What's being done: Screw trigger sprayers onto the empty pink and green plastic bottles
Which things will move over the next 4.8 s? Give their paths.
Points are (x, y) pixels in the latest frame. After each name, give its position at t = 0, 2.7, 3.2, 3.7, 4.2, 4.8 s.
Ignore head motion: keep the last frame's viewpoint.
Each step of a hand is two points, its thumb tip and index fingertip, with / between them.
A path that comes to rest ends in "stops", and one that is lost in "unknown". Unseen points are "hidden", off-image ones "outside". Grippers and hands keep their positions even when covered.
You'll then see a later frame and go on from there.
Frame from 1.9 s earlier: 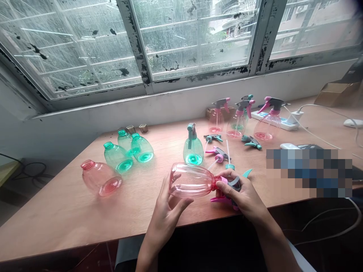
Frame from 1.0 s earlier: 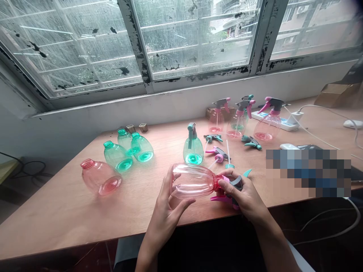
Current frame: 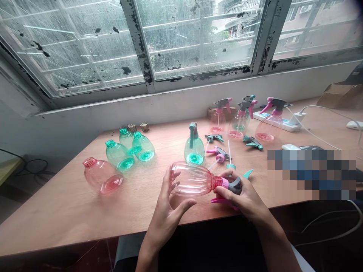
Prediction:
pink plastic bottle: (192, 178) hidden hidden (181, 188) (181, 192) (196, 209)
pink and grey trigger sprayer: (233, 188) hidden hidden (215, 190) (223, 201) (256, 239)

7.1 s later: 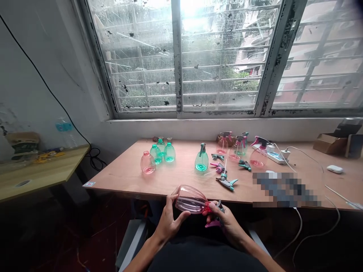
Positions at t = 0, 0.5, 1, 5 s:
pink plastic bottle: (191, 200) (188, 202) (189, 202) (207, 140)
pink and grey trigger sprayer: (217, 214) (214, 216) (215, 215) (211, 131)
green plastic bottle: (170, 153) (170, 153) (170, 153) (181, 180)
left hand: (189, 211)/(182, 195) (187, 208)/(181, 194) (184, 205)/(181, 195) (183, 182)/(175, 167)
right hand: (210, 203)/(206, 210) (205, 208)/(205, 212) (204, 211)/(205, 209) unknown

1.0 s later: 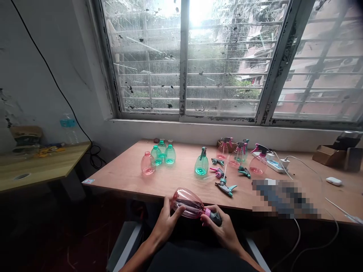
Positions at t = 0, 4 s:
pink plastic bottle: (188, 204) (208, 144)
pink and grey trigger sprayer: (214, 218) (212, 136)
green plastic bottle: (170, 155) (180, 183)
left hand: (183, 207)/(180, 197) (182, 184)/(175, 169)

